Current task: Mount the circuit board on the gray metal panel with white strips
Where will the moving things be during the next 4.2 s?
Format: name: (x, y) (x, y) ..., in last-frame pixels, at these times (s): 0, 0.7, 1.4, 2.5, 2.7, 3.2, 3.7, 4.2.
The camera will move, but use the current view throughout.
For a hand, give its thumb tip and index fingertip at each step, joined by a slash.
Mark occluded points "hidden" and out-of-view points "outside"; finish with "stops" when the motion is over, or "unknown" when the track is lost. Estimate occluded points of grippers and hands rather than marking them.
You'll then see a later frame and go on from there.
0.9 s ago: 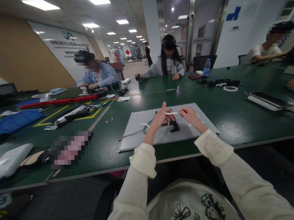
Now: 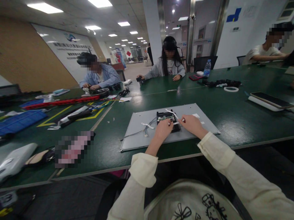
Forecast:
left hand: (172, 122)/(171, 125) (172, 126)/(171, 127) (166, 126)/(167, 127) (146, 132)/(141, 131) (147, 134)/(141, 132) (143, 134)/(142, 129) (141, 127)/(140, 124) (143, 122)/(141, 123)
right hand: (179, 120)/(183, 123) (179, 123)/(183, 123) (185, 120)/(186, 118) (155, 130)/(153, 127) (153, 128)/(153, 129) stops

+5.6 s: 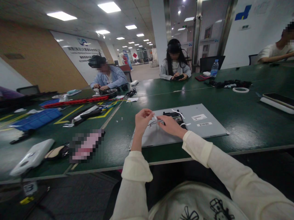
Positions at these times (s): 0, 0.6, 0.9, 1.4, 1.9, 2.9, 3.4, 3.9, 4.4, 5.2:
white adhesive strip: (154, 117) (154, 116) (154, 116) (156, 118) (155, 119) (155, 119) (153, 125) stops
left hand: (154, 114)/(152, 113) (153, 112)/(151, 112) (152, 112)/(150, 110) (157, 115)/(158, 117) (155, 115)/(156, 118) (153, 132)/(153, 125) (152, 130)/(154, 128) (151, 131)/(154, 123) stops
right hand: (159, 122)/(155, 119) (157, 120)/(155, 123) (157, 120)/(155, 122) (158, 120)/(156, 122) (159, 123)/(155, 122) (159, 121)/(157, 121) (158, 128)/(157, 128) (157, 131)/(156, 132) stops

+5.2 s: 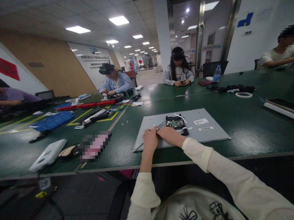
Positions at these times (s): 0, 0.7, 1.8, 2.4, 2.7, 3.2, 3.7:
gray metal panel: (181, 129) (181, 129) (181, 129) (179, 129) (181, 127) (199, 118) (214, 116)
circuit board in black frame with cables: (175, 122) (175, 122) (175, 122) (174, 122) (175, 120) (192, 111) (208, 109)
white adhesive strip: (157, 128) (155, 127) (157, 129) (157, 130) (158, 127) (175, 111) (191, 105)
white adhesive strip: (181, 117) (181, 117) (181, 117) (181, 117) (182, 115) (198, 108) (215, 107)
left hand: (154, 134)/(157, 127) (154, 130)/(155, 125) (160, 135)/(156, 125) (158, 126)/(153, 119) (152, 124)/(150, 119) (153, 126)/(152, 121) (155, 129)/(155, 124)
right hand: (160, 135)/(158, 134) (158, 139)/(157, 136) (161, 143)/(163, 142) (175, 148)/(169, 137) (174, 144)/(171, 132) (179, 123)/(182, 117) (189, 113)/(195, 110)

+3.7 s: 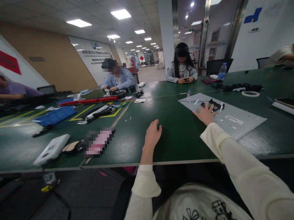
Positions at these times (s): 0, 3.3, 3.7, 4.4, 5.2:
gray metal panel: (220, 114) (245, 114) stops
circuit board in black frame with cables: (213, 106) (226, 105) (208, 109) (176, 116) (171, 122)
white adhesive strip: hidden (223, 112) (209, 115) (179, 123) (178, 132)
white adhesive strip: (196, 102) (218, 101) (198, 105) (160, 114) (150, 123)
white adhesive strip: (221, 105) (248, 109) stops
left hand: (160, 126)/(159, 120) (163, 130)/(164, 125) (165, 130)/(166, 125) (165, 125)/(165, 118) (176, 128)/(175, 125)
right hand: (194, 110)/(200, 107) (230, 104)/(231, 101) unknown

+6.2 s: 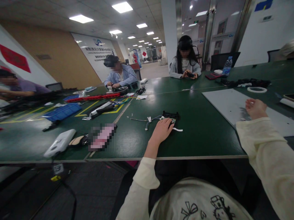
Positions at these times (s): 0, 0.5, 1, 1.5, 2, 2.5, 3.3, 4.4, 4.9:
gray metal panel: (246, 112) (246, 112) (246, 112) (246, 112) (246, 112) (248, 113) (229, 112) (201, 119) (187, 123)
circuit board in black frame with cables: (170, 119) (170, 119) (170, 119) (170, 119) (171, 117) (171, 117) (172, 117) (176, 107) (180, 114)
white adhesive strip: (177, 130) (177, 130) (177, 130) (177, 130) (177, 130) (177, 130) (177, 130) (186, 119) (193, 122)
white adhesive strip: (149, 119) (149, 119) (149, 119) (149, 119) (149, 119) (149, 119) (149, 119) (154, 115) (160, 121)
white adhesive strip: (236, 101) (228, 98) (168, 120) (169, 122) (168, 121) (168, 122) (167, 121) (174, 107) (182, 110)
left hand: (174, 125)/(174, 121) (177, 120)/(177, 115) (182, 117)/(181, 114) (180, 115)/(179, 114) (179, 115)/(177, 111) (181, 118)/(176, 113) (179, 117)/(172, 114) (185, 104)/(176, 103) (192, 109)/(183, 110)

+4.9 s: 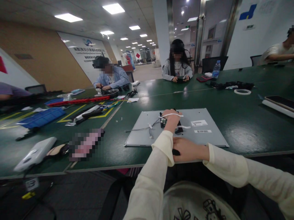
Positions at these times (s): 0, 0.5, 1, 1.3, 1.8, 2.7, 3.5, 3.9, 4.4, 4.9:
white adhesive strip: (171, 114) (162, 114) (147, 130) (137, 141) (137, 147) (138, 155) (139, 155) (164, 122) (164, 125) (164, 126)
left hand: (182, 113)/(174, 114) (175, 110)/(167, 109) unknown
right hand: (170, 158)/(167, 154) (171, 159)/(163, 153) (173, 157)/(163, 148) (171, 135)/(164, 124) (174, 125)/(171, 108) (176, 126)/(173, 111) (185, 130)/(184, 130) (186, 132)/(185, 131) (186, 129)/(187, 130) (185, 127)/(186, 129)

